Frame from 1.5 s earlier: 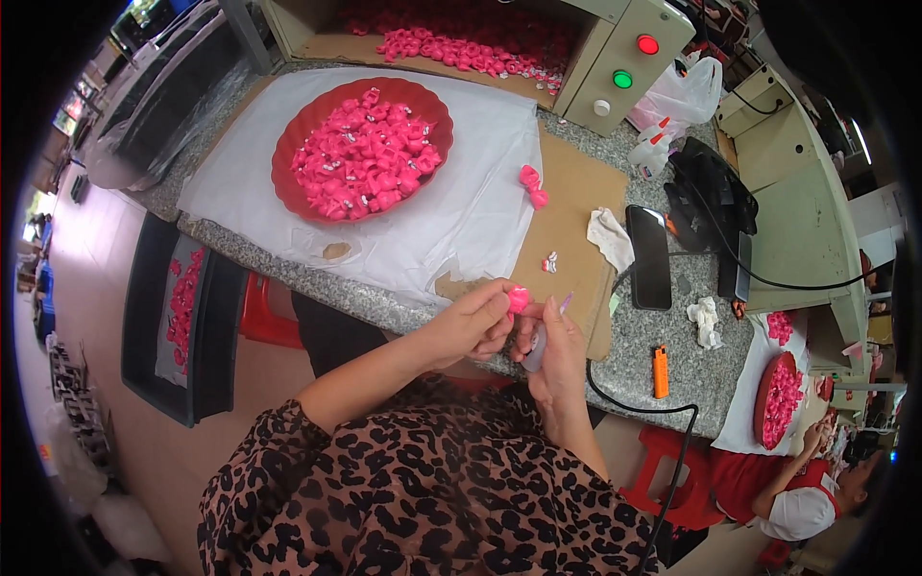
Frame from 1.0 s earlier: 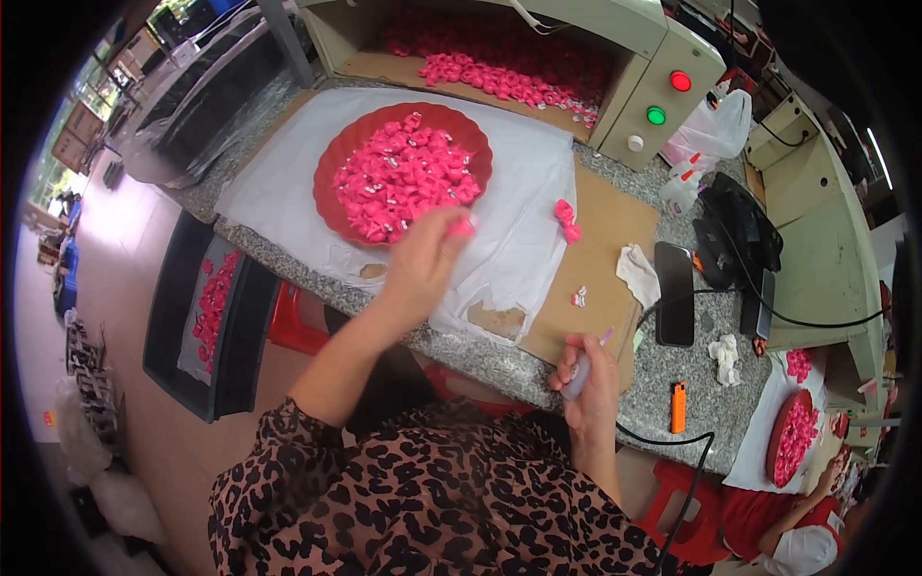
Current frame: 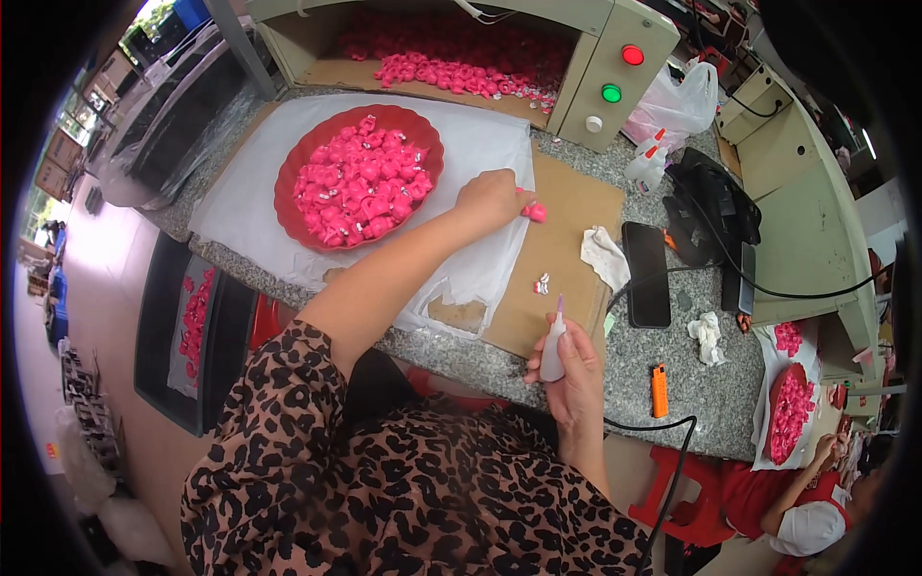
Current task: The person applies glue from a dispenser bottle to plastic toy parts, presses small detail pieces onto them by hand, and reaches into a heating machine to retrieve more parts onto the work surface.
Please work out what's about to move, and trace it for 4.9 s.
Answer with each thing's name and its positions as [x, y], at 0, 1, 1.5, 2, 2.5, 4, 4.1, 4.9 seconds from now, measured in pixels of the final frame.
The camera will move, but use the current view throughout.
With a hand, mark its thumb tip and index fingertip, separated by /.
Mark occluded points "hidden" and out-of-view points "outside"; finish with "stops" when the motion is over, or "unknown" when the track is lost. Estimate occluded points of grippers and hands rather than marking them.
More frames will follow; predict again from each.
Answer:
pink plastic toy part: [520, 193] [488, 306] [489, 308] [488, 308] [487, 308] [491, 318] stops
left hand: [536, 200]/[504, 197] [498, 318]/[499, 302] [498, 321]/[499, 305] unknown
right hand: [567, 335]/[548, 327] [571, 346]/[574, 338] [550, 352]/[565, 345] [545, 353]/[561, 344] [556, 349]/[570, 342] stops

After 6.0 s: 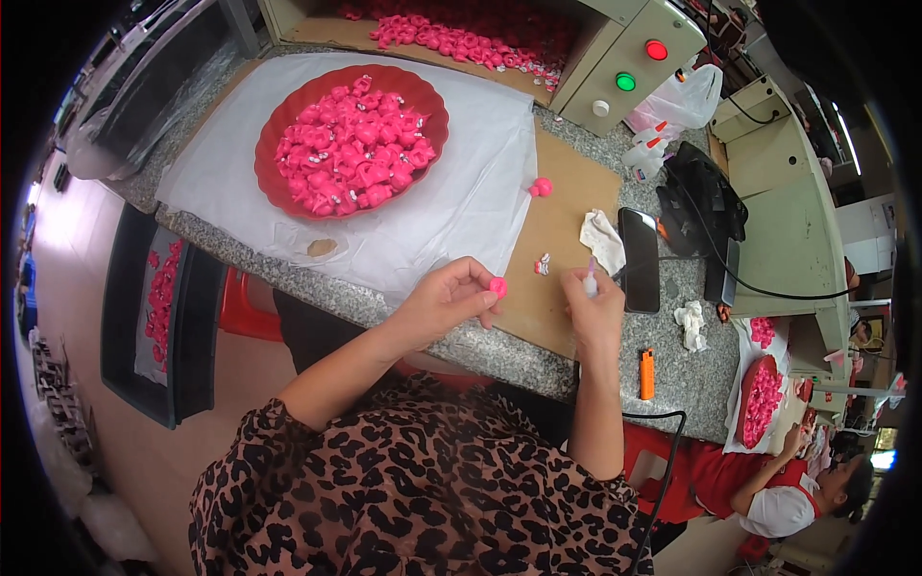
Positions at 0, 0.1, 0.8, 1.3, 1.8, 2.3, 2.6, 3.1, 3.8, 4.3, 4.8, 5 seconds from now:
small translucent glue bottle: [591, 285] [579, 279] [554, 321] [533, 332] [531, 338] [532, 336] [533, 336] [534, 335] [535, 341] [544, 332] [562, 328] [581, 318]
pink plastic toy part: [497, 287] [499, 291] [498, 297] [495, 299] [505, 306] [509, 306] [508, 305] [510, 306] [501, 297] hidden hidden hidden
pink plastic toy part: [542, 187] [542, 187] [542, 187] [542, 187] [542, 187] [542, 187] [542, 187] [542, 187] [542, 187] [542, 187] [533, 211] [528, 222]
small white detail piece: [542, 269] [542, 269] [516, 300] [508, 302] hidden hidden hidden hidden hidden hidden hidden hidden
left hand: [496, 303]/[495, 295] [497, 304]/[497, 295] [500, 305]/[507, 291] [498, 307]/[503, 291] [501, 310]/[514, 288] [516, 313]/[526, 320] [516, 313]/[526, 318] [519, 315]/[526, 321] [494, 297]/[517, 310] [359, 154]/[346, 128] [548, 196]/[535, 187] [529, 236]/[529, 227]
right hand: [567, 282]/[570, 281] [558, 275]/[562, 278] [524, 309]/[523, 306] [516, 317]/[514, 308] [522, 312]/[511, 308] [523, 315]/[507, 309] [525, 313]/[509, 310] [530, 311]/[513, 318] [552, 305]/[522, 315] [560, 310]/[539, 306] [584, 313]/[566, 300] [597, 314]/[588, 300]

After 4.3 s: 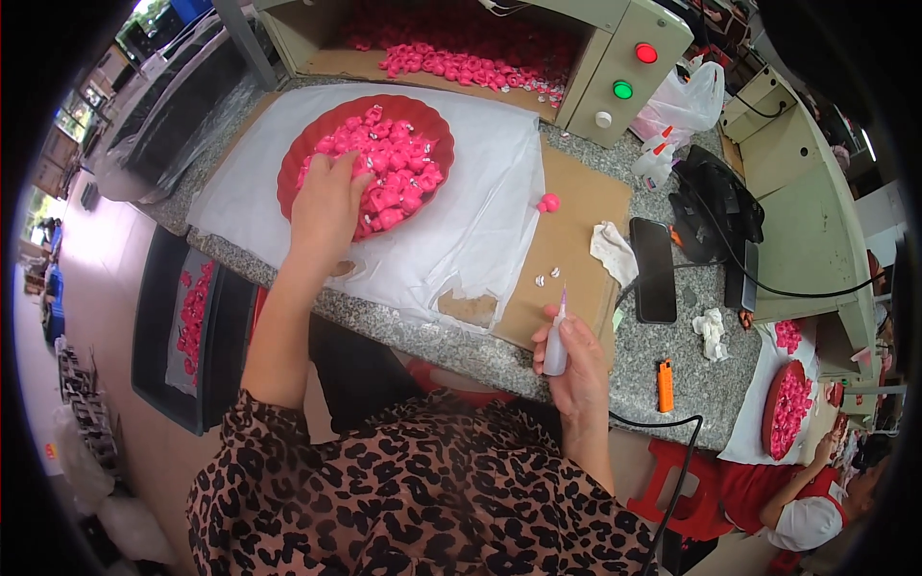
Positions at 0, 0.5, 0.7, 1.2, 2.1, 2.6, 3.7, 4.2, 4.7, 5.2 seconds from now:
small translucent glue bottle: [556, 346] [574, 340] [593, 330] [576, 339] [561, 343] [564, 340] [574, 327] [577, 329] [573, 336] [579, 331]
pink plastic toy part: [549, 203] [542, 228] [538, 239] [495, 293] [497, 295] [497, 295] [499, 307] stops
left hand: [374, 181]/[360, 158] [559, 212]/[547, 204] [540, 252]/[540, 243] [499, 308]/[497, 295] [502, 309]/[499, 295] [502, 310]/[498, 295] [494, 306]/[518, 301] stops
right hand: [571, 323]/[552, 320] [595, 325]/[578, 313] [608, 326]/[601, 313] [574, 335]/[583, 325] [554, 342]/[567, 334] [556, 340]/[570, 331] [568, 328]/[577, 319] [569, 327]/[578, 319] [565, 336]/[579, 329] [573, 329]/[582, 322]

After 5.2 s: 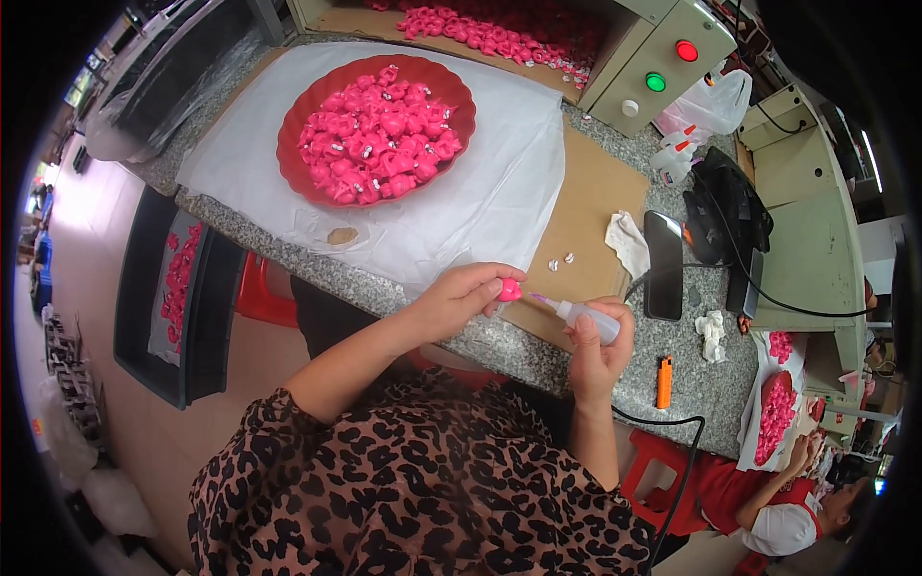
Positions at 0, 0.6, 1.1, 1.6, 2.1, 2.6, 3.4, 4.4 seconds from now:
small translucent glue bottle: [591, 321] [605, 308] [607, 313] [579, 271] [578, 306] [562, 323] [546, 325] [546, 329]
pink plastic toy part: [507, 289] [513, 288] [507, 278] [510, 287] [516, 287] [509, 295] [518, 297] [528, 297]
small white detail piece: [553, 264] [553, 264] [553, 264] [553, 265] [545, 286] [525, 301] hidden hidden
left hand: [505, 286]/[524, 282] [508, 291]/[524, 284] [511, 300]/[505, 282] [510, 308]/[502, 291] [510, 309]/[504, 293] [512, 309]/[523, 288] [520, 308]/[533, 294] [539, 308]/[547, 313]
right hand: [585, 319]/[594, 313] [613, 314]/[613, 299] [603, 305]/[608, 286] [563, 268]/[572, 273] [550, 293]/[549, 293] [534, 309]/[533, 307] [537, 303]/[527, 294] [549, 304]/[534, 305]

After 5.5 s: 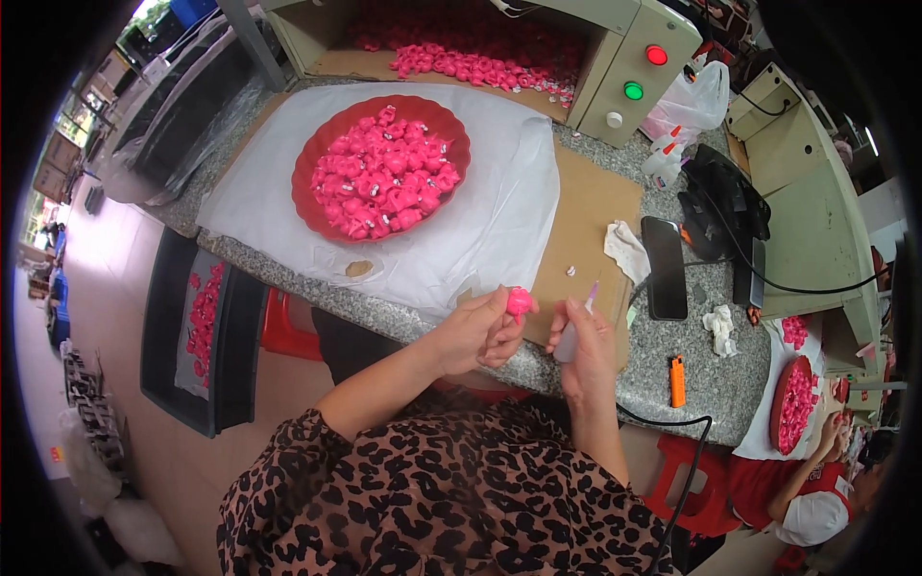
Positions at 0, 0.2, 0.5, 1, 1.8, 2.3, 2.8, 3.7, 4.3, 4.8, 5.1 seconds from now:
small translucent glue bottle: [572, 336] [587, 283] [585, 284] [582, 297] [590, 316] [594, 320] [598, 316] [617, 295] [614, 295] [615, 304] [615, 310]
pink plastic toy part: [519, 301] [513, 294] [428, 192] hidden hidden hidden hidden hidden hidden hidden hidden
left hand: [504, 288]/[533, 312] [497, 281]/[530, 308] [442, 207]/[432, 186] [368, 156]/[373, 142] [539, 67]/[547, 58] [569, 81]/[563, 72] [560, 67]/[553, 61] [608, 283]/[598, 285] [611, 246]/[592, 262] [578, 207]/[578, 207] [470, 46]/[457, 38]
right hand: [575, 303]/[558, 312] [578, 273]/[587, 269] [578, 283]/[585, 278] [574, 292]/[580, 291] [575, 309]/[580, 311] [578, 311]/[584, 314] [583, 306]/[587, 308] [618, 273]/[603, 276] [615, 269]/[602, 272] [613, 277]/[602, 277] [616, 286]/[607, 291]

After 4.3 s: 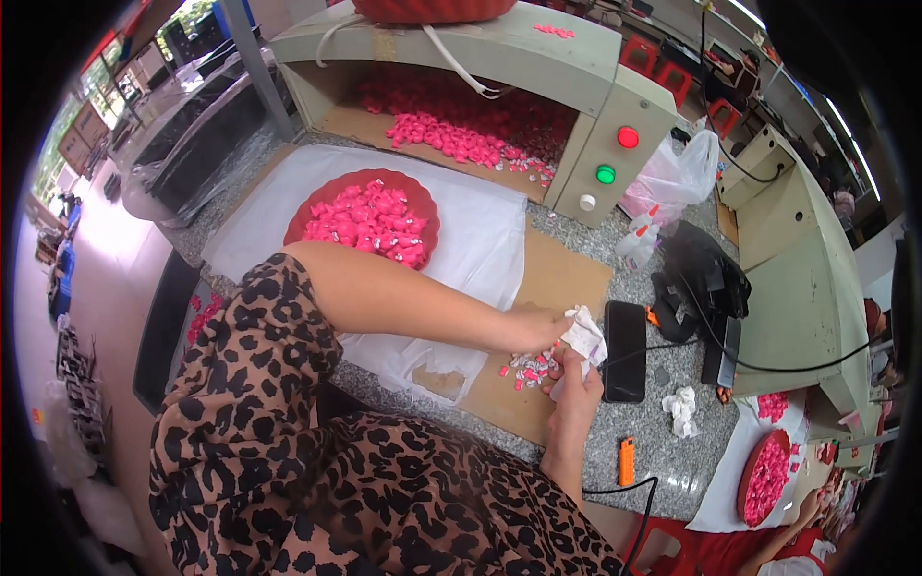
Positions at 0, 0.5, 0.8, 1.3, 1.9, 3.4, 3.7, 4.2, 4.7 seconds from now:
small translucent glue bottle: [572, 377] [571, 386] [570, 392] [581, 399] [575, 385] [569, 368] [570, 358] [546, 371] [523, 388]
handful of pink plastic toy parts: hidden hidden hidden hidden [445, 105] [427, 330] [435, 337] stops
pink plastic toy part: hidden hidden hidden hidden hidden hidden [513, 336] [498, 355] [494, 384]
left hand: [573, 330]/[557, 343] [549, 288]/[551, 287] [471, 114]/[460, 104] [466, 98]/[449, 84] [458, 76]/[453, 69] [517, 348]/[512, 324] [515, 347]/[508, 332] [492, 361]/[498, 349] [491, 396]/[506, 377]
right hand: [575, 353]/[564, 353] [572, 360]/[563, 359] [574, 369]/[566, 373] [571, 379]/[568, 384] [569, 369]/[564, 373] [580, 347]/[583, 347] [583, 347]/[584, 341] [560, 365]/[550, 355] [537, 388]/[526, 375]

